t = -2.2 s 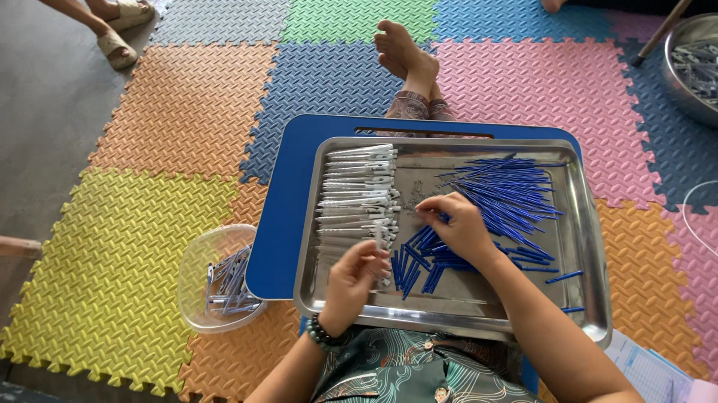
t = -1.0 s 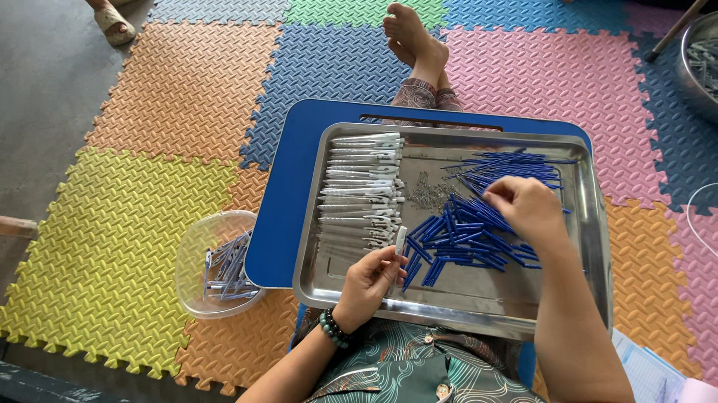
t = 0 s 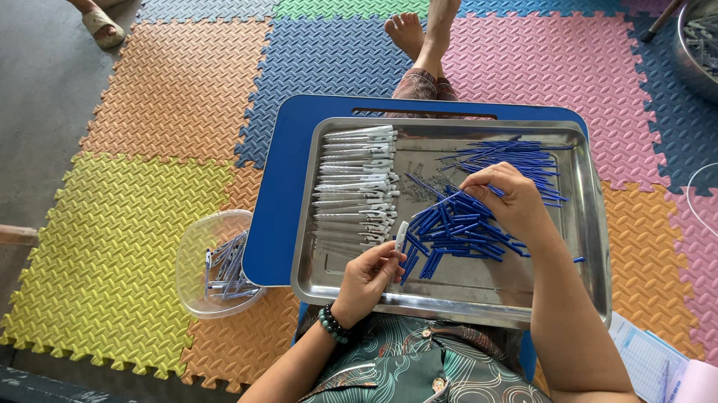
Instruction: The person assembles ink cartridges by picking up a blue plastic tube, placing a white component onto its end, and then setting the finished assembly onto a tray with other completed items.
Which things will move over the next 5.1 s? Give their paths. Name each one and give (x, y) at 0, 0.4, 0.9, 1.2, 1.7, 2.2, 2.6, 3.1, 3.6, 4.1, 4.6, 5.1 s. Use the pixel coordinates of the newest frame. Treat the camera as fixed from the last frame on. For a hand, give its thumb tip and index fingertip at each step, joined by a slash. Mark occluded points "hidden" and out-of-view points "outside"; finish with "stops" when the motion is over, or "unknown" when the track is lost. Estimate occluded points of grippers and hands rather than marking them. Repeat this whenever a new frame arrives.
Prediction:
short blue plastic tube: hidden hidden hidden hidden hidden (430, 201) (438, 204) (428, 219) (429, 221) (424, 213) stops
left hand: (394, 261)/(399, 243) (399, 263)/(404, 245) (399, 263)/(404, 245) (398, 261)/(403, 243) (399, 262)/(403, 244) (400, 266)/(403, 247) (399, 267)/(404, 247) (400, 265)/(406, 248) (402, 268)/(409, 251) (403, 270)/(411, 253) (400, 267)/(408, 249) (395, 265)/(403, 251)
right hand: (468, 188)/(463, 187) (456, 190)/(455, 184) (436, 219)/(449, 217) (442, 215)/(447, 211) (437, 224)/(445, 216) (436, 211)/(423, 193) (435, 211)/(428, 205) (429, 224)/(419, 221) (427, 226)/(419, 225) (424, 226)/(417, 204) (415, 225)/(409, 202) (429, 202)/(426, 195)

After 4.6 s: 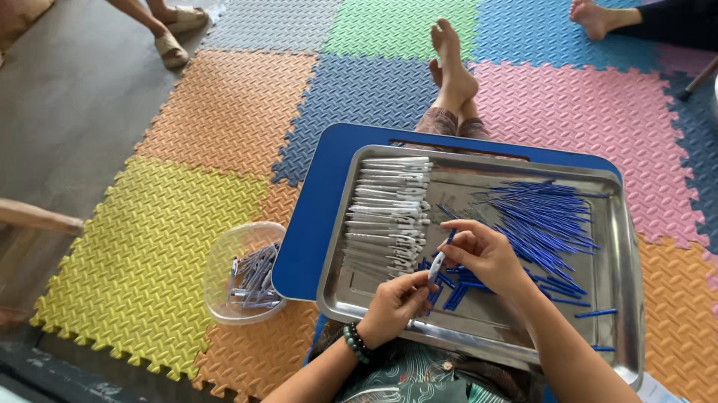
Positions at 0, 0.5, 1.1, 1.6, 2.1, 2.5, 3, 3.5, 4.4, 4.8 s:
white pen barrel: (434, 271) (437, 265) (435, 262) (434, 263) (260, 229) (269, 251) hidden hidden hidden hidden
white pen barrel: hidden hidden hidden hidden hidden hidden (379, 292) (391, 289) (422, 269) (419, 271)
small metal spring: hidden hidden hidden hidden hidden hidden (448, 221) (453, 232) (428, 256) hidden
left hand: (426, 292)/(435, 275) (421, 290)/(429, 276) (422, 287)/(429, 271) (418, 286)/(425, 272) (250, 246)/(254, 239) (278, 240)/(275, 227) (389, 286)/(391, 279) (395, 293)/(392, 286) (420, 275)/(422, 268) (416, 274)/(421, 267)
right hand: (445, 252)/(440, 228) (460, 231)/(457, 224) (454, 239)/(450, 238) (450, 243)/(446, 242) (445, 226)/(448, 226) (445, 233)/(449, 229) (451, 226)/(448, 220) (455, 230)/(456, 226) (431, 255)/(434, 250) (426, 261)/(426, 260)

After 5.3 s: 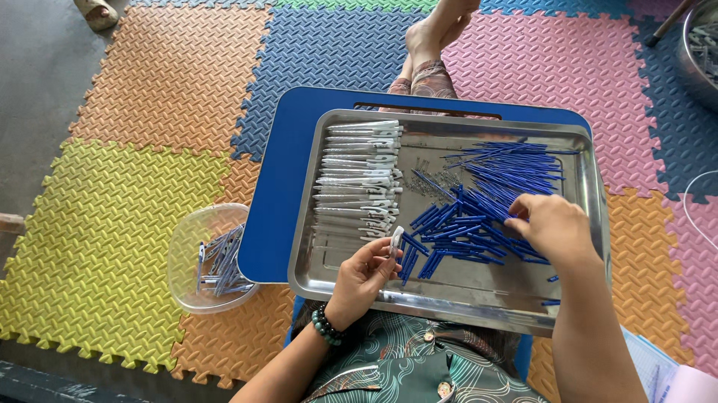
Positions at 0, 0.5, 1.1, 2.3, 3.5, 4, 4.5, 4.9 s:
thin blue ink refill: (432, 185) (431, 182) (414, 224) hidden hidden hidden hidden hidden
short blue plastic tube: hidden hidden hidden hidden (414, 212) (416, 217) (411, 226) (415, 224)
right hand: (507, 223)/(513, 217) (446, 196)/(452, 194) (458, 216)/(455, 214) (434, 209)/(427, 206) (412, 217)/(416, 193) (414, 219)/(421, 203) (416, 217)/(415, 213) (422, 216)/(420, 211)

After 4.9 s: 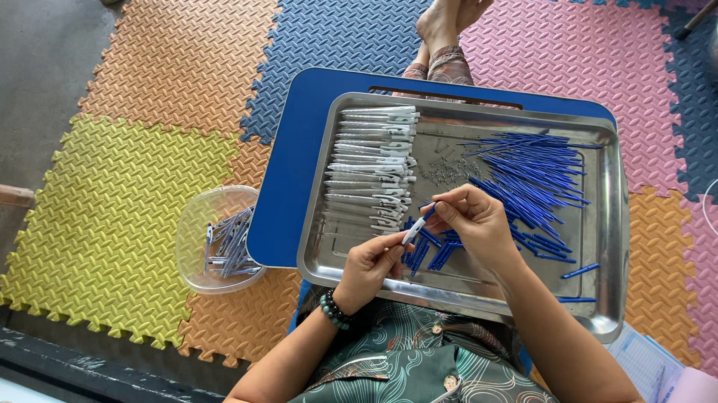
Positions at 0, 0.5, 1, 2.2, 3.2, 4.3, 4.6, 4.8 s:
white pen barrel: (412, 234) (412, 235) (413, 236) (400, 225) (201, 203) hidden hidden hidden
short blue plastic tube: (429, 213) (430, 216) (430, 218) (410, 205) (200, 183) hidden hidden hidden
left hand: (401, 248)/(409, 233) (400, 249)/(409, 236) (400, 250)/(409, 236) (394, 246)/(400, 224) (202, 214)/(200, 206) (397, 241)/(399, 232) (403, 247)/(406, 236) (406, 249)/(408, 236)

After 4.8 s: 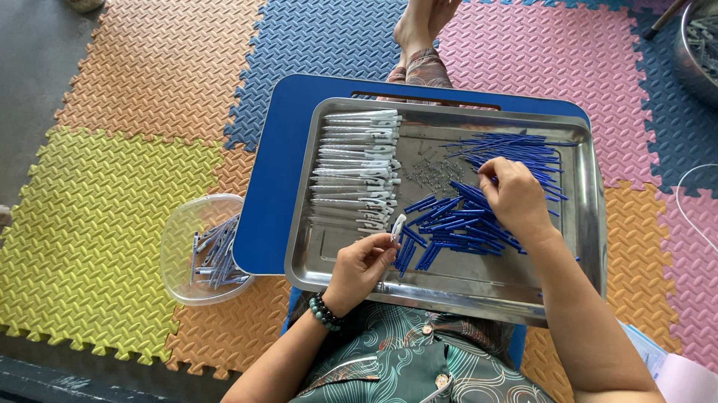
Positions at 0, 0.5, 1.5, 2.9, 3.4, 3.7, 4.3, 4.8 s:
white pen barrel: (396, 231) (398, 231) (398, 234) (401, 236) (397, 240) (397, 237) (386, 230) (379, 229)
left hand: (395, 251)/(397, 238) (395, 251)/(398, 238) (395, 255)/(396, 241) (396, 253)/(399, 241) (394, 259)/(395, 246) (396, 255)/(396, 242) (389, 249)/(387, 236) (378, 241)/(378, 225)
right hand: (480, 180)/(481, 177) (473, 183)/(475, 180) (431, 218)/(424, 211) (461, 204)/(459, 201) (422, 224)/(407, 195) (584, 370)/(616, 355) (457, 186)/(457, 181) (428, 209)/(431, 203)

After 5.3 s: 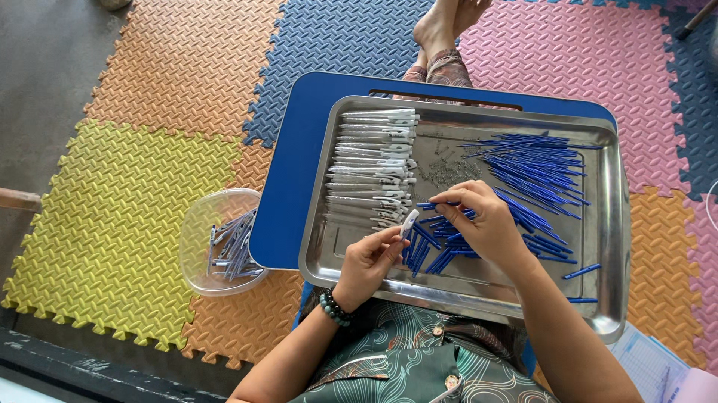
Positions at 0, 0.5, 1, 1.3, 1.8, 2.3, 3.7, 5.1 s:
white pen barrel: (406, 227) (416, 231) (416, 233) (416, 232) (415, 235) (421, 231) (418, 228) (236, 241)
left hand: (403, 245)/(405, 227) (405, 248)/(410, 232) (407, 253)/(411, 236) (407, 254)/(412, 235) (408, 256)/(412, 239) (408, 252)/(414, 238) (404, 249)/(410, 239) (240, 251)/(232, 244)
right hand: (439, 207)/(436, 202) (445, 211)/(446, 194) (437, 215)/(431, 200) (438, 212)/(433, 186) (436, 213)/(431, 200) (444, 205)/(440, 187) (437, 207)/(428, 207) (443, 195)/(447, 191)

